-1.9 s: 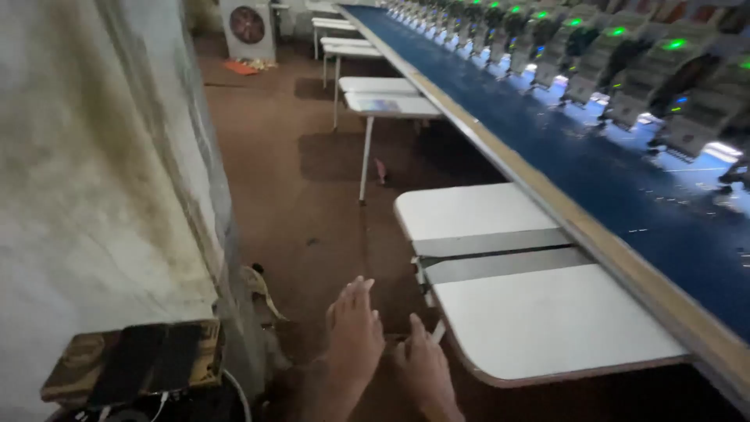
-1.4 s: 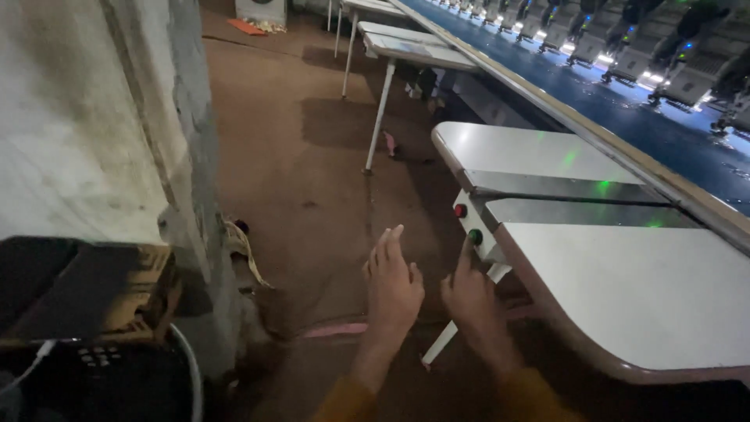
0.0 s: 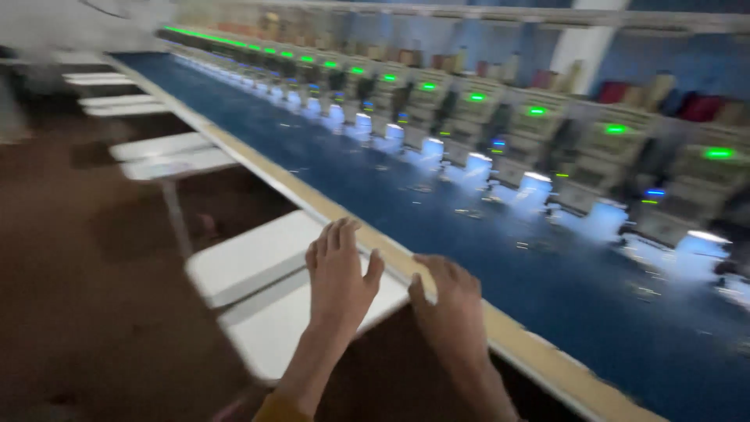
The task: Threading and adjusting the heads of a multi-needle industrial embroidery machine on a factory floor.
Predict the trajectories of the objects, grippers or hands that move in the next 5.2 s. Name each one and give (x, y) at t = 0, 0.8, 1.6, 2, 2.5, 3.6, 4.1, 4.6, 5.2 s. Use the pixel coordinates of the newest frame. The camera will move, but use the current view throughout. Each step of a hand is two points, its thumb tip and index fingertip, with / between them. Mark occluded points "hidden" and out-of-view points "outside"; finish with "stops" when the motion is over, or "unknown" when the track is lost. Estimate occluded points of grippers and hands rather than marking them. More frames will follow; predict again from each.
left hand: (375, 252)/(356, 224) (643, 232)/(633, 216) (639, 291)/(633, 278) (658, 266)/(653, 259) (664, 258)/(660, 256) (669, 255)/(664, 259) (674, 257)/(672, 260) stops
right hand: (419, 279)/(415, 259) (658, 249)/(657, 240) (658, 287)/(662, 282) (668, 269)/(675, 268) (666, 265)/(677, 260) (686, 270)/(686, 262) (689, 267)/(689, 261) (692, 263)/(693, 262) (684, 263)/(687, 266)

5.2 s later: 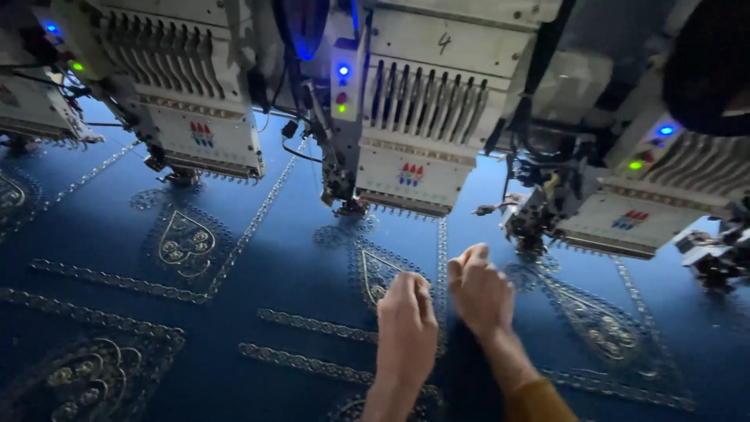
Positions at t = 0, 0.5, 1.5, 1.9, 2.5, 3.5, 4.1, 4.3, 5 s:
left hand: (417, 287)/(427, 300) (459, 325)/(468, 303) unknown
right hand: (459, 262)/(467, 264) (468, 319)/(463, 317) unknown

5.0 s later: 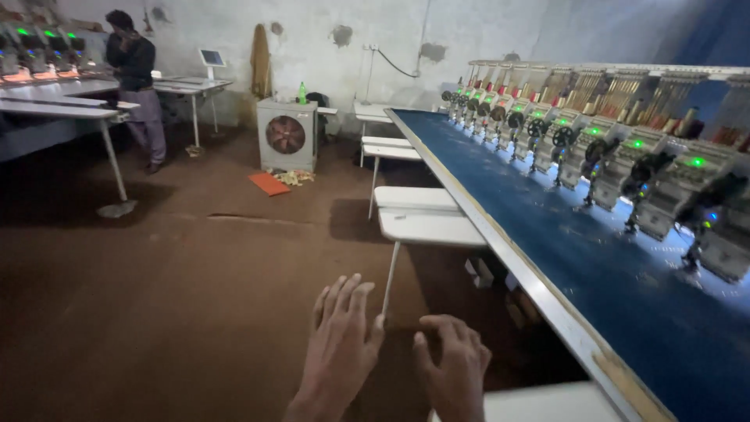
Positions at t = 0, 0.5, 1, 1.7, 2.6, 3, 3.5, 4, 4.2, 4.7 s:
left hand: (379, 318)/(370, 287) outside/(381, 392) (358, 207)/(352, 186) (336, 56)/(332, 44) outside outside outside (487, 10)/(491, 7) (502, 19)/(507, 16) (542, 56)/(545, 56)
right hand: (420, 339)/(421, 324) outside/(470, 421) (402, 224)/(403, 208) (361, 63)/(363, 55) (379, 6)/(380, 2) (403, 4)/(406, 1) (453, 9)/(458, 8) (493, 17)/(499, 16) (508, 25)/(515, 24) (552, 49)/(553, 53)

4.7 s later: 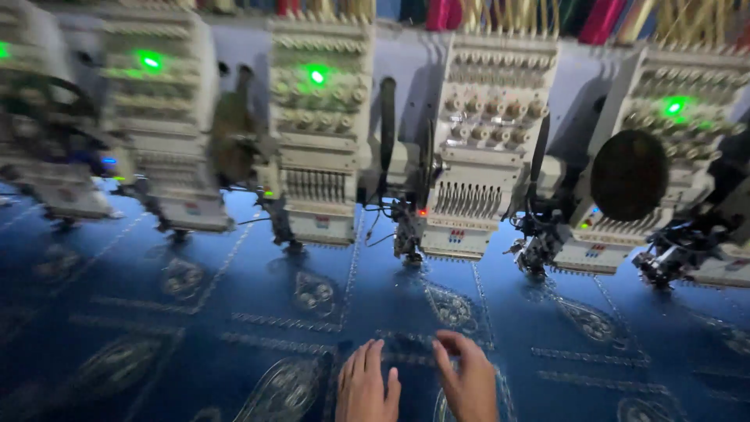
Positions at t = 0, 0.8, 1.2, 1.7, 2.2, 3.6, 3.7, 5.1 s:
thin gold embroidery thread: hidden (435, 257) (428, 272) (427, 254) stops
left hand: (393, 365)/(383, 343) (437, 248)/(437, 245) (427, 272)/(432, 272) (423, 257)/(423, 262) stops
right hand: (436, 340)/(435, 337) (439, 291)/(441, 293) (421, 282)/(423, 265) (435, 251)/(432, 251) (433, 252)/(430, 251) (435, 249)/(433, 249) (435, 248)/(434, 249) (429, 253)/(430, 253)

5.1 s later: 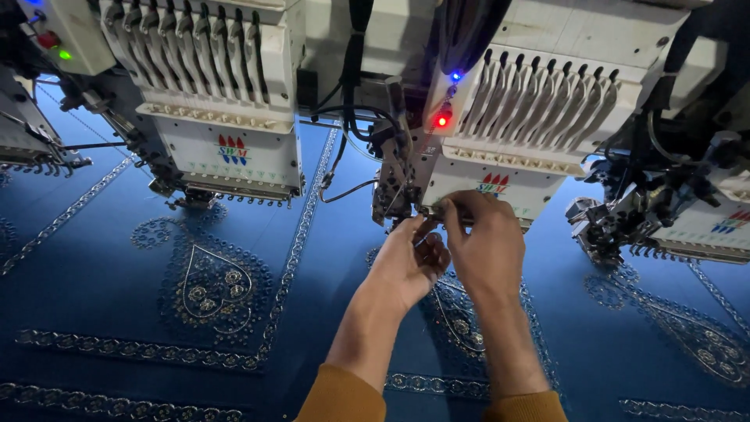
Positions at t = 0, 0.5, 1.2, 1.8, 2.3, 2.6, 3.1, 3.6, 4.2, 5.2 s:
thin gold embroidery thread: (429, 211) (427, 213) (446, 241) (439, 249) (438, 209) (434, 206) (435, 209) (435, 210) (439, 236) (442, 210)
left hand: (420, 218)/(435, 224) (419, 219)/(436, 225) (452, 221)/(462, 213) (433, 245)/(442, 247) (434, 215)/(424, 231) (421, 208)/(426, 224) (419, 216)/(422, 224) (424, 217)/(428, 225) (443, 210)/(449, 207) (428, 214)/(431, 224)
right hand: (445, 204)/(446, 205) (447, 204)/(451, 205) (431, 294)/(427, 303) (427, 262)/(436, 258) (452, 204)/(449, 211) (449, 201)/(444, 204) (461, 195)/(457, 193) (453, 197)/(453, 195) (444, 292)/(435, 284) (454, 202)/(451, 204)

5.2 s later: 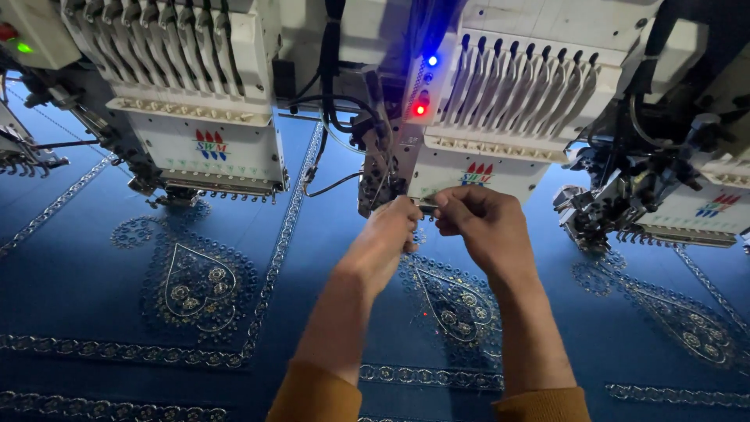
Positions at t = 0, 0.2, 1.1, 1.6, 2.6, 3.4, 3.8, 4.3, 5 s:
thin gold embroidery thread: (425, 203) (421, 199) (420, 202) (414, 207) (400, 234) (411, 221) stops
left hand: (412, 207)/(416, 218) (411, 204)/(417, 217) (411, 211)/(416, 219) (411, 210)/(408, 222) (385, 236)/(396, 235) (396, 224)/(405, 216) stops
right hand: (437, 195)/(434, 197) (432, 194)/(431, 195) (440, 190)/(439, 190) (421, 200)/(426, 200) (406, 238)/(406, 239) (416, 223)/(418, 235) (419, 221)/(419, 237) (419, 223)/(418, 232) (420, 221)/(420, 231)

